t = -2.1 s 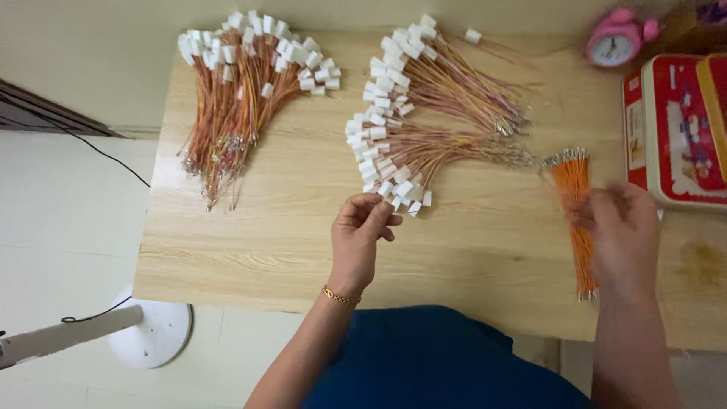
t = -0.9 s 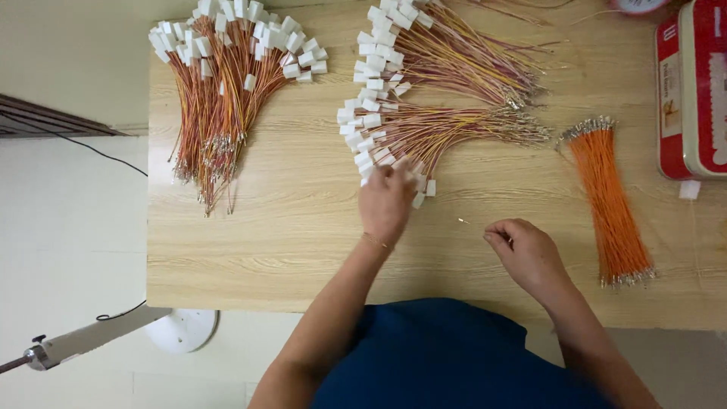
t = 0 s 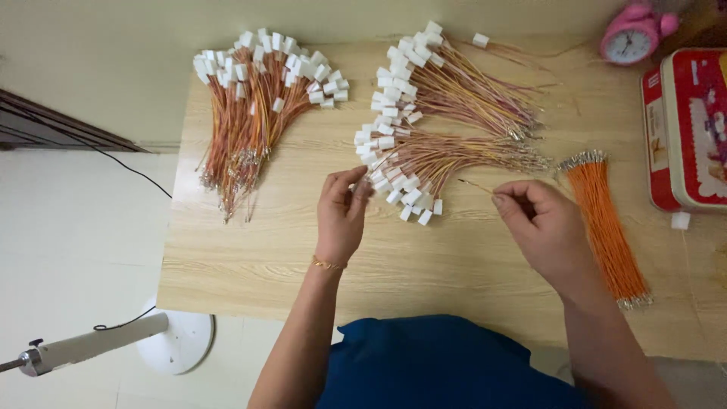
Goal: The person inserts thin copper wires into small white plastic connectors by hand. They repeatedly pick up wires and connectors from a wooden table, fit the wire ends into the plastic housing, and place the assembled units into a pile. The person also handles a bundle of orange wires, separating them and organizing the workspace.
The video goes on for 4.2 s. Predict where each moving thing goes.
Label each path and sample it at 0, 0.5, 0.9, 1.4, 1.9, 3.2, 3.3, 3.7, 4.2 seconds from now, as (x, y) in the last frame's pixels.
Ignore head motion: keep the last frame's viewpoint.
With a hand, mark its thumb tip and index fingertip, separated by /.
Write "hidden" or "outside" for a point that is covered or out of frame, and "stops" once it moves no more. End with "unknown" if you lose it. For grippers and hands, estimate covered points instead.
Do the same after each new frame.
white plastic connector with wires: (366, 180) (386, 207) (387, 196) (393, 195) (400, 199) (405, 204) (406, 206) (414, 212) (374, 223)
thin orange wire: (488, 192) (440, 209) (433, 207) (437, 207) (429, 209) (432, 216) (433, 218) (426, 228) hidden
left hand: (365, 184)/(366, 168) (395, 216)/(392, 194) (381, 202)/(389, 178) (372, 190)/(390, 179) (378, 190)/(397, 188) (389, 194)/(399, 195) (389, 194)/(401, 196) (400, 200)/(406, 202) (367, 216)/(367, 216)
right hand: (497, 202)/(495, 199) (450, 218)/(448, 211) (447, 219)/(444, 208) (451, 214)/(447, 205) (441, 207)/(442, 214) (446, 214)/(444, 223) (449, 213)/(447, 220) (438, 225)/(437, 233) (456, 236)/(457, 234)

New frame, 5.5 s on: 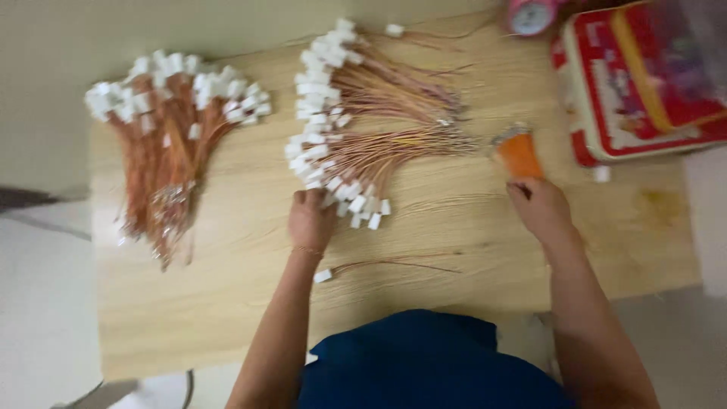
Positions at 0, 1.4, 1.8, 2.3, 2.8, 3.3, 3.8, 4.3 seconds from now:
white plastic connector with wires: hidden (341, 183) (339, 199) (343, 197) (343, 197) (350, 204) stops
thin orange wire: hidden (575, 117) (373, 203) (373, 211) stops
left hand: (336, 207)/(323, 195) (330, 190)/(329, 167) (319, 205)/(332, 182) (322, 199)/(334, 183) (324, 202)/(336, 187) (335, 205)/(343, 189) (341, 208)/(345, 193) (342, 206)/(348, 189)
right hand: (512, 187)/(513, 186) (585, 128)/(591, 125) (387, 207)/(386, 202) (385, 206)/(387, 214) (386, 206)/(386, 217) (387, 202)/(390, 214) (381, 209)/(387, 217) (384, 211)/(389, 222)

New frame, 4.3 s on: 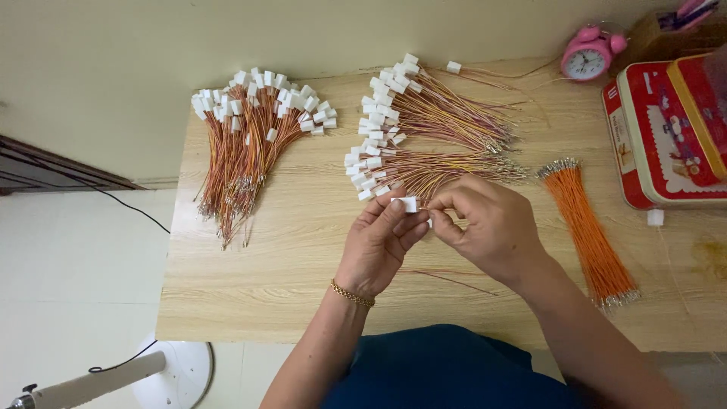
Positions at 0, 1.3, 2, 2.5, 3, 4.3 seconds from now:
white plastic connector with wires: (406, 204) (411, 205) (406, 205) (407, 208) (410, 213) (355, 271)
left hand: (395, 205)/(401, 192) (399, 205)/(406, 193) (393, 203)/(402, 193) (397, 206)/(403, 197) (403, 213)/(408, 200) (370, 211)/(362, 202)
right hand: (436, 207)/(439, 216) (440, 207)/(442, 212) (442, 208)/(443, 212) (438, 209)/(442, 215) (426, 214)/(433, 222) (556, 215)/(559, 211)

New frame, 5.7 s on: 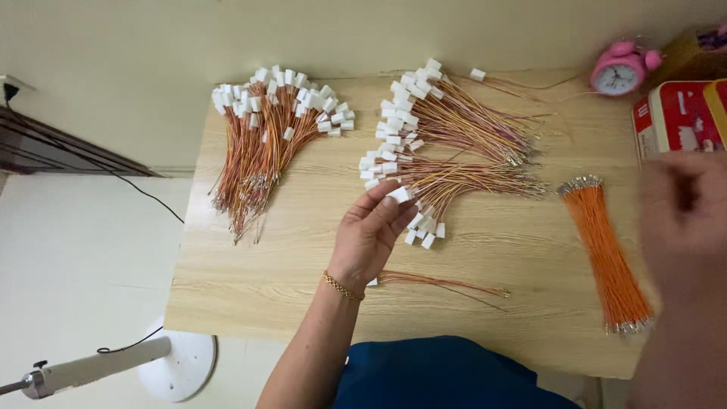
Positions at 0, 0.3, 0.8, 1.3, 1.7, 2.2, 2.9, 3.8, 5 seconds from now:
white plastic connector with wires: (400, 195) (408, 207) (411, 210) (420, 215) (416, 219) (407, 230) (359, 249) (359, 249) hidden
thin orange wire: (643, 162) (453, 220) (445, 217) (442, 223) (434, 228) (431, 237) hidden hidden hidden
left hand: (389, 202)/(395, 185) (394, 212)/(402, 195) (396, 215)/(404, 193) (406, 218)/(413, 200) (405, 220)/(409, 205) (397, 228)/(401, 218) (371, 197)/(365, 181) (399, 164)/(390, 149) (380, 204)/(384, 192)
right hand: (654, 163)/(664, 163) (458, 221)/(461, 218) (455, 218)/(460, 221) (459, 213)/(454, 225) (443, 224)/(447, 232) (447, 240)/(442, 213) (495, 247)/(493, 240) (563, 224)/(563, 220) (562, 206)/(566, 212)

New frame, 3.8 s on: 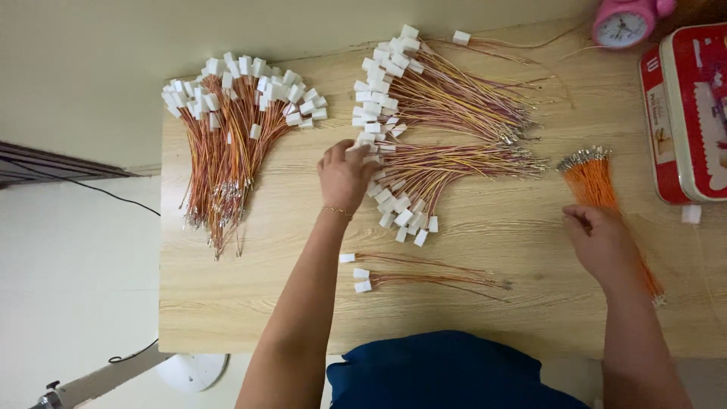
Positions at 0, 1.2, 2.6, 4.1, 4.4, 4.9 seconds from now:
white plastic connector with wires: hidden (365, 242) (374, 292) (398, 288) (396, 289) (403, 289)
thin orange wire: hidden hidden (431, 272) (428, 285) stops
left hand: (379, 164)/(368, 146) (351, 236)/(356, 220) (370, 265)/(380, 236) (389, 268)/(396, 238) (388, 268)/(395, 239) (396, 267)/(401, 243)
right hand: (568, 222)/(568, 215) (567, 194)/(572, 199) (443, 269)/(442, 273) (439, 276)/(441, 290) (435, 284)/(438, 292) (423, 285)/(430, 291)

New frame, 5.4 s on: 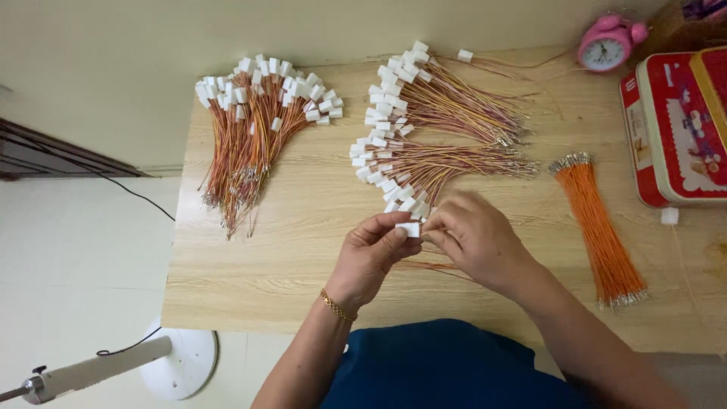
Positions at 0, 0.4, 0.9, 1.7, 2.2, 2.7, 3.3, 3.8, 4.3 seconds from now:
white plastic connector with wires: (409, 229) (367, 243) (360, 245) (360, 245) hidden hidden hidden hidden hidden
white plastic connector with wires: hidden hidden hidden (351, 171) (372, 186) (384, 189) (396, 197) (400, 199) (407, 203)
thin orange wire: hidden hidden hidden hidden (629, 99) (421, 195) (424, 205) (427, 208) (429, 211)
left hand: (401, 233)/(406, 216) (368, 246)/(371, 235) (351, 172)/(347, 151) (350, 179)/(349, 158) (365, 189)/(368, 170) (367, 191)/(379, 172) (379, 197)/(391, 181) (384, 198)/(398, 181) (392, 206)/(402, 189)
right hand: (427, 231)/(432, 228) (453, 258)/(452, 254) (541, 202)/(544, 201) (585, 149)/(589, 163) (650, 98)/(650, 88) (431, 201)/(424, 190) (432, 205)/(435, 207) (435, 210)/(438, 218) (436, 208)/(443, 221)

